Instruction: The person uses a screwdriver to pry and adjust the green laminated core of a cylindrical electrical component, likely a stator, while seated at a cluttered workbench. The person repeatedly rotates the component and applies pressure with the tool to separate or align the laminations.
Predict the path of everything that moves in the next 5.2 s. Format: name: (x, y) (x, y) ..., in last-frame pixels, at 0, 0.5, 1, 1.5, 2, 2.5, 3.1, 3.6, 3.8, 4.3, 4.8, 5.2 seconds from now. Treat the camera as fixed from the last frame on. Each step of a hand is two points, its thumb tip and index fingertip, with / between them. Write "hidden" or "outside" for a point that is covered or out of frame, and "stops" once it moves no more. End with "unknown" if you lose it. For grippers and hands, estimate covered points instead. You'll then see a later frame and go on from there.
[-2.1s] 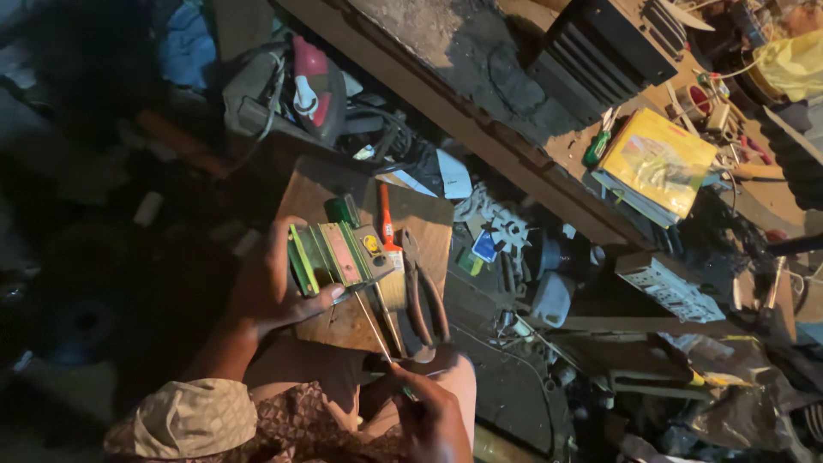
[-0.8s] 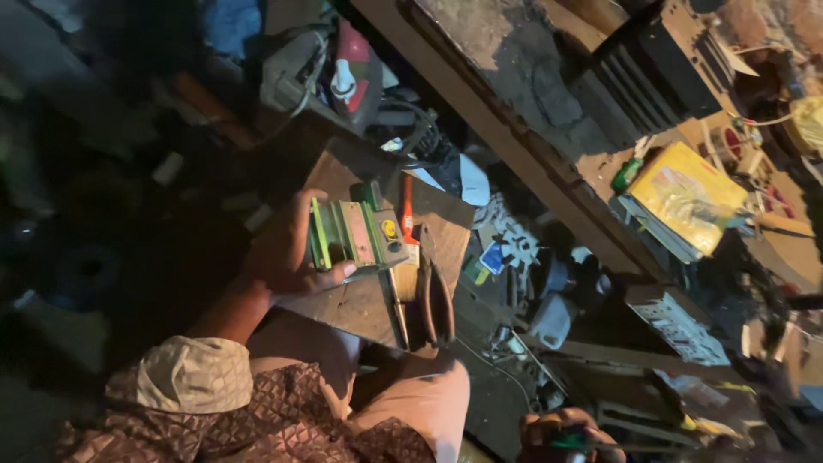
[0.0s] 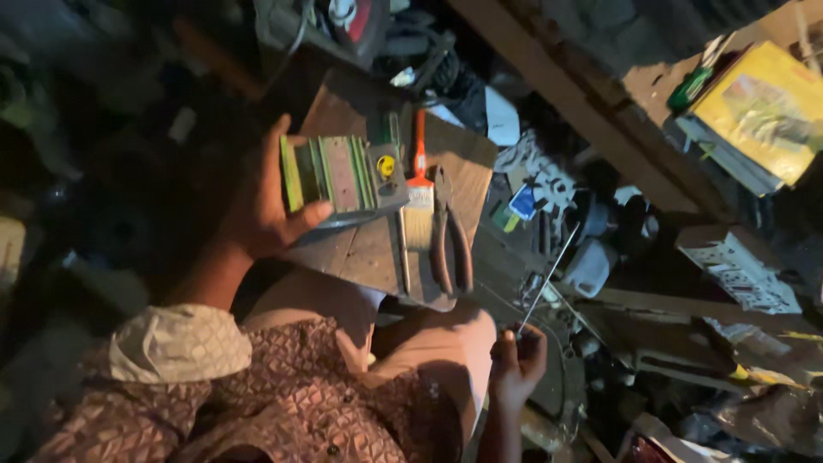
green finned motor stator housing: (337, 176) (320, 166) (313, 149) (311, 137) (283, 128) (282, 108) (244, 65) (236, 45) (255, 69) (249, 98) (214, 92) (175, 70)
long green-handled screwdriver: (525, 320) (484, 290) (499, 293) (507, 304) (406, 272) (375, 221) (327, 177) (401, 208) (417, 217) (445, 259) (443, 245) (395, 217)
left hand: (326, 213)/(287, 120) (294, 173)/(290, 134) (276, 157)/(273, 111) (275, 138)/(267, 101) (239, 131)/(247, 88) (233, 117)/(234, 75) (197, 70)/(200, 23) (178, 16)/outside (202, 49)/(184, 63) (219, 137)/(197, 105) (112, 77)/(79, 54) (143, 109)/(85, 13)
right hand: (508, 335)/(515, 330) (472, 307)/(479, 301) (481, 320)/(491, 306) (492, 342)/(509, 320) (418, 312)/(422, 286) (390, 265)/(384, 222) (335, 238)/(335, 194) (397, 254)/(413, 212) (425, 272)/(431, 238) (461, 296)/(474, 282) (512, 302)/(520, 278) (470, 274)/(517, 243)

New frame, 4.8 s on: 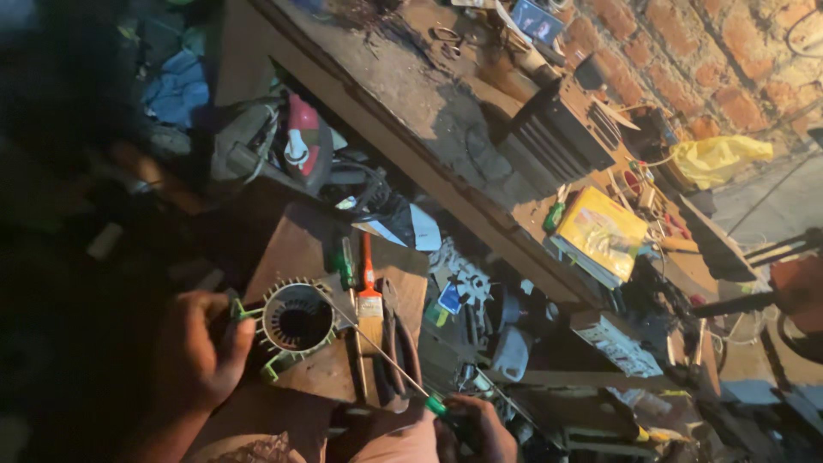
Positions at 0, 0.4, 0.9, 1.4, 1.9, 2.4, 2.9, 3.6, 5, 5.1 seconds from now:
green finned motor stator housing: (298, 319) (272, 305) (275, 311) (275, 312) (269, 307) (281, 295) (302, 307) (310, 320) (357, 304) (358, 302)
long green-handled screwdriver: (414, 385) (396, 378) (378, 381) (365, 376) (344, 355) (353, 346) (418, 393) (385, 427) (488, 431) (487, 436)
left hand: (252, 321)/(226, 305) (258, 331)/(219, 276) (243, 317)/(223, 294) (242, 316)/(223, 296) (246, 313)/(221, 284) (240, 291)/(232, 291) (277, 322)/(266, 313) (294, 346)/(266, 330) (343, 343)/(327, 328) (344, 343)/(327, 327)
right hand: (457, 416)/(459, 400) (439, 407)/(458, 389) (429, 402)/(445, 385) (401, 403)/(420, 379) (345, 350)/(352, 334) (331, 329)/(329, 316) (385, 360)/(384, 350) (364, 379)/(362, 368) (444, 395)/(446, 394) (443, 398)/(449, 399)

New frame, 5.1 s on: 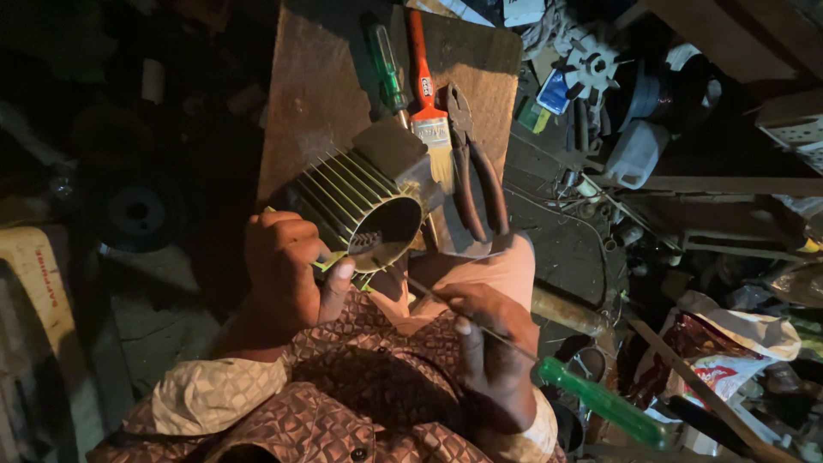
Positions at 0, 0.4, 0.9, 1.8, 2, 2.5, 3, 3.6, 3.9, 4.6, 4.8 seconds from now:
green finned motor stator housing: (359, 210) (366, 214) (379, 218) (305, 214) (282, 226) (282, 243) (282, 247) (335, 254) (393, 304) (373, 377) (368, 376)
long green-handled screwdriver: (517, 351) (525, 354) (548, 370) (524, 387) (503, 400) (518, 435) (522, 442) (575, 462) outside outside outside
left hand: (349, 259)/(323, 248) (347, 256)/(320, 243) (351, 258)/(323, 239) (251, 239)/(227, 226) (237, 250)/(202, 225) (240, 267)/(199, 239) (245, 271)/(193, 235) (224, 252)/(248, 255) (291, 295)/(312, 311) (364, 415)/(298, 391) (364, 425)/(293, 398)
right hand: (468, 311)/(478, 306) (471, 311)/(473, 300) (482, 330)/(485, 313) (466, 354)/(460, 335) (444, 364)/(434, 344) (460, 389)/(455, 375) (462, 396)/(455, 376) (521, 430)/(511, 409) outside outside/(491, 455) outside/(478, 435)

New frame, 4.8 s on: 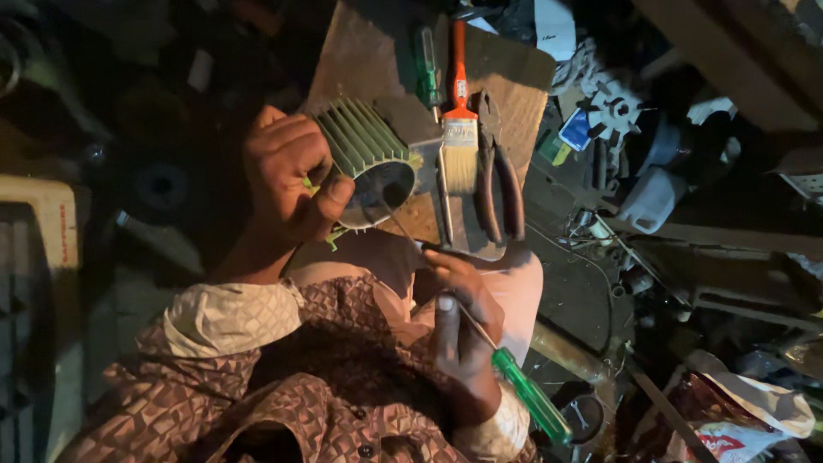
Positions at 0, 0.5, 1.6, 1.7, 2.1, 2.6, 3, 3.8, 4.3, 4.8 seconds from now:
green finned motor stator housing: (365, 163) (371, 168) (378, 132) (381, 129) (378, 126) (369, 111) (364, 99) (374, 88) (385, 95) (392, 85)
long green-handled screwdriver: (480, 331) (477, 323) (466, 283) (486, 269) (502, 292) (454, 273) (456, 271) (457, 243) (444, 253) (447, 234)
left hand: (358, 184)/(308, 181) (360, 185)/(312, 183) (368, 153)/(327, 149) (364, 146)/(318, 148) (367, 156)/(320, 151) (356, 145)/(310, 145) (355, 134)/(310, 133) (354, 114)/(308, 116) (368, 120)/(318, 125) (373, 100)/(317, 111)
right hand: (450, 294)/(442, 273) (445, 282)/(438, 266) (427, 230)/(425, 224) (442, 226)/(441, 228) (451, 240)/(452, 232) (400, 210)/(408, 208) (406, 209)/(407, 203) (398, 203)/(411, 173) (409, 210)/(413, 181) (421, 190)/(414, 166)

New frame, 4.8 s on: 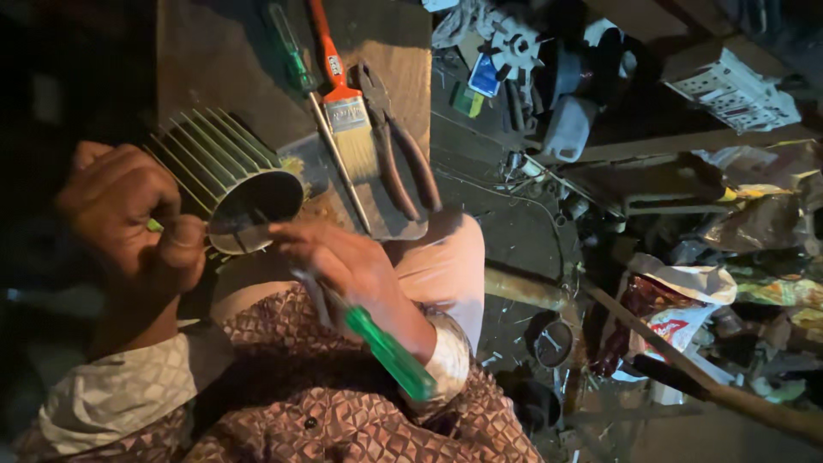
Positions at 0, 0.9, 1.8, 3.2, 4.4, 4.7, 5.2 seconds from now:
green finned motor stator housing: (231, 181) (223, 183) (207, 201) (197, 182) (223, 172) (215, 161) (209, 165)
long green-handled screwdriver: (339, 301) (350, 303) (344, 294) (351, 342) (476, 337) (451, 327) (442, 348)
left hand: (206, 220)/(163, 224) (196, 228)/(154, 228) (186, 249)/(147, 246) (189, 230)/(144, 230) (84, 140)/(118, 171) (90, 122)/(102, 124) (119, 140)/(144, 153)
right hand: (301, 266)/(288, 244) (292, 264)/(291, 252) (299, 267)/(282, 244) (296, 289)/(294, 279) (425, 306)/(416, 288) (394, 300)/(387, 286) (392, 326)/(383, 301)

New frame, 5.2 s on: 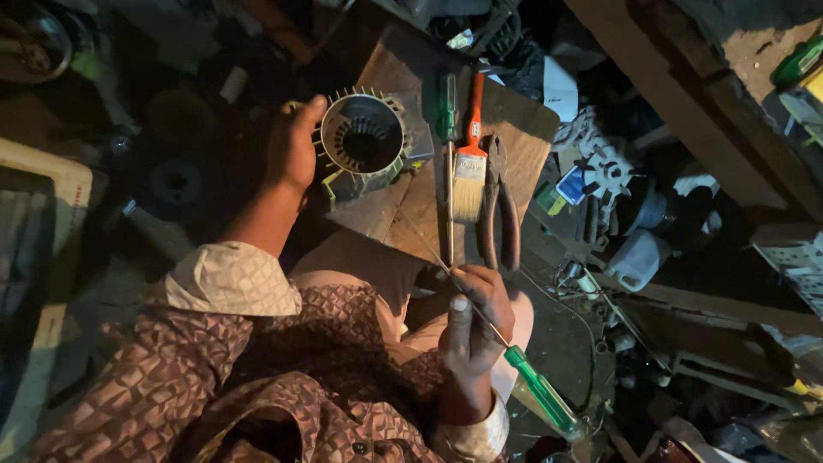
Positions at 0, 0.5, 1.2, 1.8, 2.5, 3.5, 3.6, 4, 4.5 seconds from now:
green finned motor stator housing: (360, 135) (350, 144) (358, 138) (360, 129) (363, 121) (291, 90) (288, 87) (297, 86) (289, 74)
long green-handled screwdriver: (494, 331) (485, 341) (457, 315) (460, 309) (457, 299) (375, 295) (371, 294) (379, 287) (372, 287)
left hand: (319, 93)/(323, 110) (327, 129)/(303, 105) (337, 128)/(317, 108) (337, 117)/(316, 100) (338, 107)/(321, 84) (268, 70)/(242, 49) (266, 70)/(240, 49) (275, 72)/(250, 45) (265, 59)/(239, 33)
right hand: (460, 294)/(457, 275) (453, 303)/(449, 289) (434, 281)/(434, 269) (437, 275)/(437, 261) (436, 270)/(434, 255) (348, 259)/(345, 243) (344, 259)/(342, 241) (352, 253)/(355, 236) (347, 251)/(347, 234)

